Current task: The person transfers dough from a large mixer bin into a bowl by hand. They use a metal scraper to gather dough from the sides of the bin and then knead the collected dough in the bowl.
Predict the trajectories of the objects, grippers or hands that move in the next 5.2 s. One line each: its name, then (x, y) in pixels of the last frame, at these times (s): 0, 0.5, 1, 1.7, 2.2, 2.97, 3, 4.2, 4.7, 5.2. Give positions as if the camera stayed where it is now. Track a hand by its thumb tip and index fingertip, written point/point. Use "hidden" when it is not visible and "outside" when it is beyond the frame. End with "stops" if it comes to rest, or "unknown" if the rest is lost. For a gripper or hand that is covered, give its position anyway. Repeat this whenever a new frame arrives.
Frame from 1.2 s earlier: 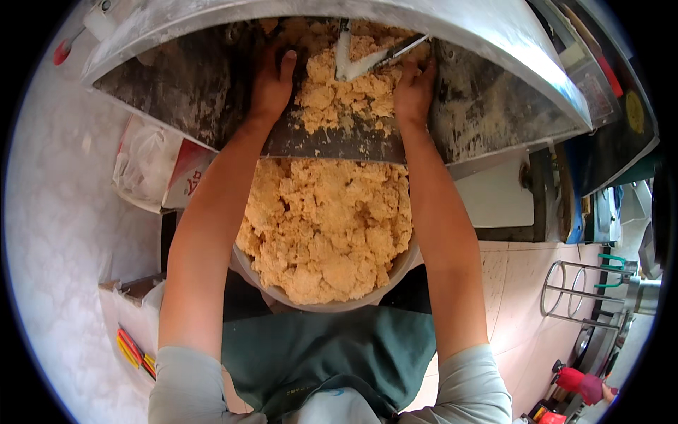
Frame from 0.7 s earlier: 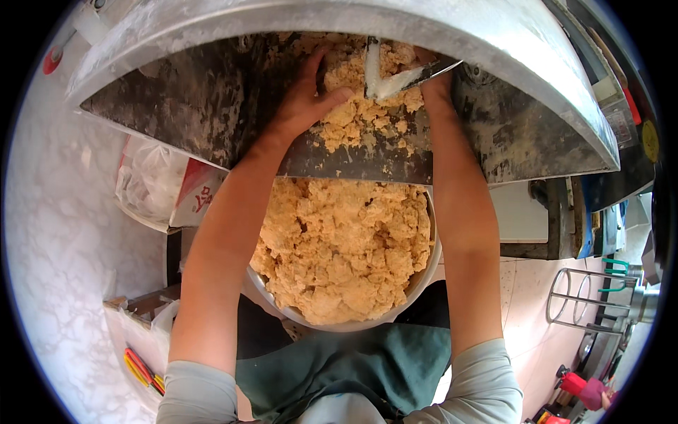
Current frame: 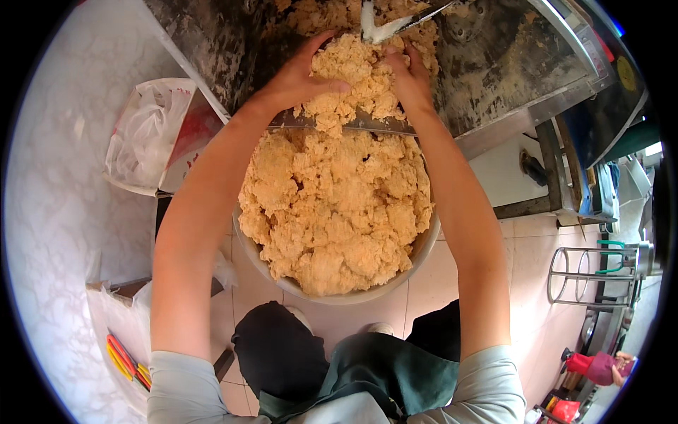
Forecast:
clump of crumbly yellow dough: (352, 81) (360, 84) (359, 94) (360, 201) (354, 192) (360, 181) (363, 182) (388, 192) (399, 198) (406, 194)
left hand: (352, 92)/(336, 30) (331, 132)/(333, 53) (345, 127)/(334, 48) (345, 238)/(347, 174) (347, 203)/(345, 158) (371, 178)/(375, 152) (372, 180)/(376, 153) (387, 197)/(387, 161) (407, 205)/(420, 176) (415, 189)/(419, 168)
right hand: (391, 46)/(410, 42) (391, 38)/(394, 29) (365, 60)/(377, 42) (380, 190)/(401, 160) (384, 191)/(400, 167) (373, 187)/(389, 161) (374, 189)/(389, 162) (416, 204)/(429, 179) (424, 211)/(431, 190) (437, 194)/(438, 175)

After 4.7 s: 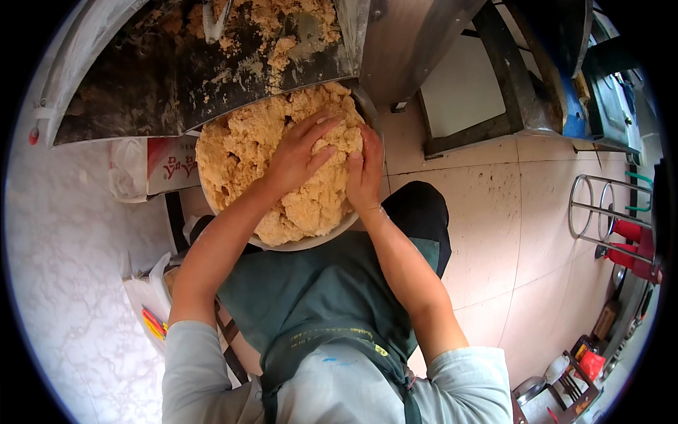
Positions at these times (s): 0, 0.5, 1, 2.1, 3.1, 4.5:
left hand: (333, 149)/(338, 119) (333, 133)/(337, 110) (347, 140)/(350, 119) (351, 148)/(353, 121) (288, 64)/(300, 41) (240, 137)/(246, 124)
right hand: (353, 151)/(361, 127) (359, 131)/(362, 110) (363, 136)/(361, 120) (368, 135)/(364, 118) (366, 128)/(363, 114) (308, 111)/(308, 86)

